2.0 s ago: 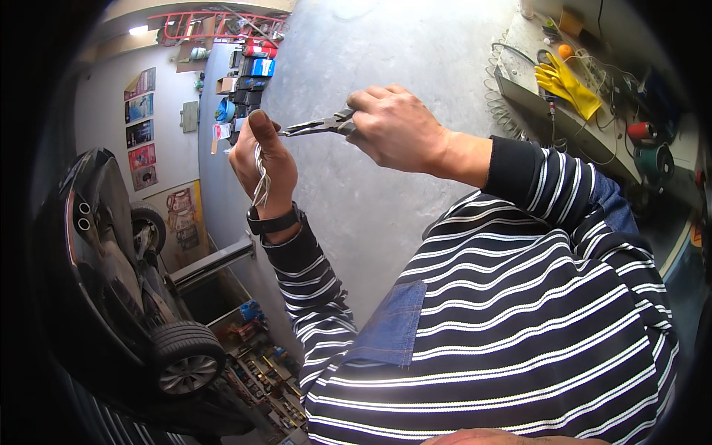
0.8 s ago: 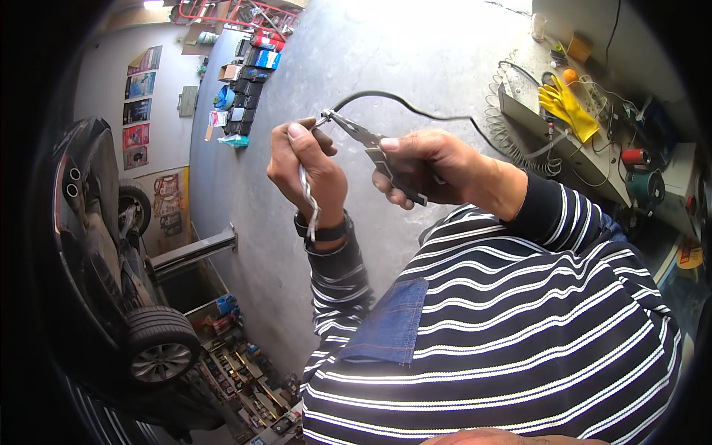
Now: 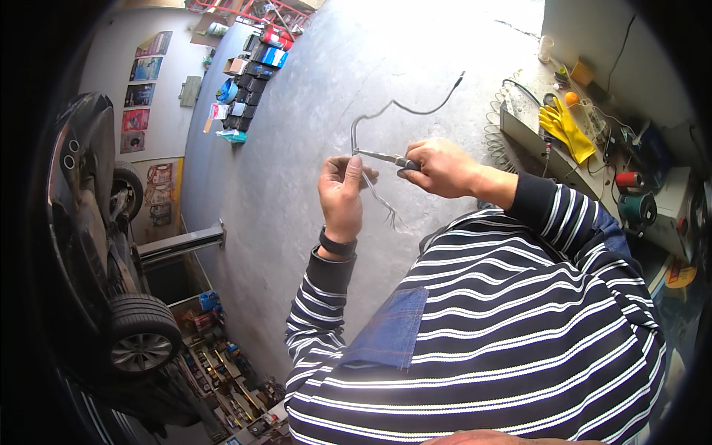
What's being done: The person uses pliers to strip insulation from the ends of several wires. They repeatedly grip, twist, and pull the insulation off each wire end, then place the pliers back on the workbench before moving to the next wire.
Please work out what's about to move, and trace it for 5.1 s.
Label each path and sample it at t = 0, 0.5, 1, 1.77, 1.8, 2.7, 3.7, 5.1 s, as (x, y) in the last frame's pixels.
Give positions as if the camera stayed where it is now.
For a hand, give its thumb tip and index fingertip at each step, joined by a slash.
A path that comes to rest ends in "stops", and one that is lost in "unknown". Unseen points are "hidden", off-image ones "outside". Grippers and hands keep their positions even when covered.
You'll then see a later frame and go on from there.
needle-nose pliers: (396, 160) (399, 169) (402, 156) (409, 180) (407, 179) (418, 162) (417, 141) (610, 236)
black cable with exposed wires: (367, 116) (371, 134) (365, 115) (374, 147) (374, 147) (385, 136) (393, 121) (435, 139)
left hand: (352, 159)/(356, 163) (361, 178)/(373, 181) (367, 171)/(382, 174) (387, 166)/(390, 175) (385, 166)/(390, 176) (372, 164)/(386, 177) (379, 160)/(392, 175) (391, 157)/(407, 163)
right hand: (403, 175)/(416, 173) (409, 179)/(415, 171) (417, 163)/(419, 157) (416, 169)/(427, 194) (414, 170)/(423, 196) (436, 173)/(431, 169) (443, 147)/(437, 141) (599, 234)/(597, 232)

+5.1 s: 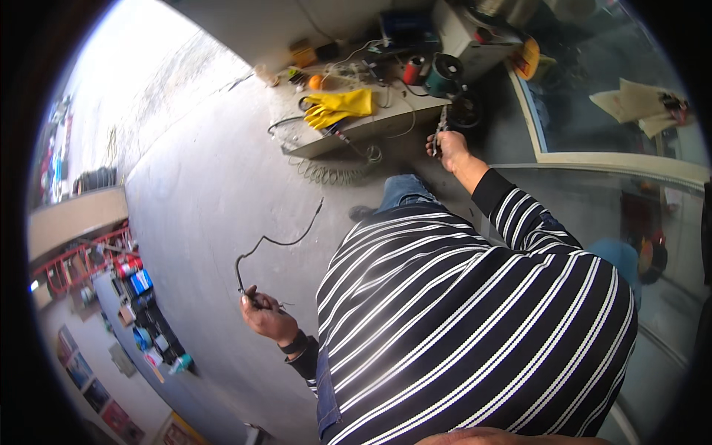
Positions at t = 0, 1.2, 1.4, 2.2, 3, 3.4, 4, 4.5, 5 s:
needle-nose pliers: (442, 125) (501, 82) (487, 76) (343, 150) (319, 179) (325, 185) (330, 219) (306, 181) (309, 188)
black cable with exposed wires: (249, 253) (317, 213) (316, 209) (309, 161) (322, 185) (325, 207) (255, 224) (278, 193) (259, 201)
left hand: (241, 298)/(254, 287) (294, 274)/(308, 262) (300, 270)/(311, 257) (339, 221)/(346, 201) (332, 243)/(346, 224) (332, 254)/(346, 235) (307, 265)/(307, 242) (306, 248)/(315, 239) (289, 241)/(299, 247)
right hand: (434, 136)/(431, 136) (507, 87)/(510, 88) (496, 85)/(497, 89) (368, 125)/(354, 127) (328, 144)/(320, 144) (344, 151)/(332, 155) (376, 206)/(367, 223) (317, 145)/(309, 154) (336, 165)/(331, 170)

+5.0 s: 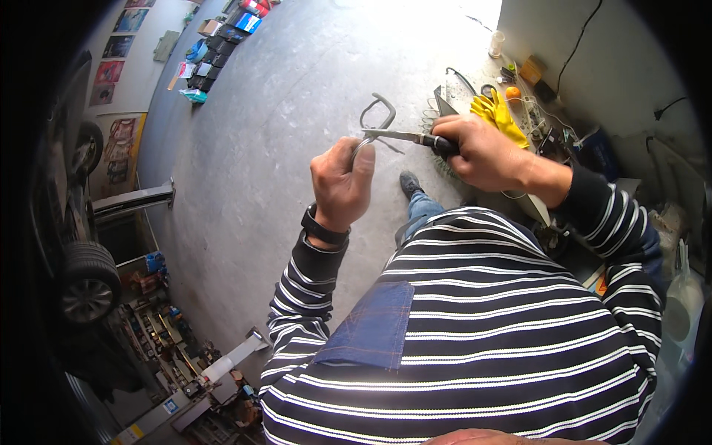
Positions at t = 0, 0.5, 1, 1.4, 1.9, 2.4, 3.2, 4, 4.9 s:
needle-nose pliers: (418, 138) (393, 172) (393, 162) (368, 151) (426, 73) (505, 200) (569, 278) hidden (594, 264)
black cable with exposed wires: (386, 102) (357, 84) (352, 102) (328, 131) (333, 126) (387, 137) (409, 131) (377, 149) (398, 142)
left hand: (365, 144)/(364, 155) (358, 148)/(361, 154) (367, 145)/(368, 153) (347, 139)/(349, 152) (331, 155)/(334, 162) (340, 143)/(345, 149) (345, 132)/(355, 143) (309, 155)/(320, 169) (326, 138)/(334, 153)
right hand: (448, 153)/(442, 150) (429, 212)/(416, 206) (405, 191)/(392, 191) (375, 173)/(373, 177) (424, 94)/(419, 93) (508, 221)/(505, 219) (561, 288)/(563, 288) (595, 255)/(594, 256) (591, 272)/(591, 274)

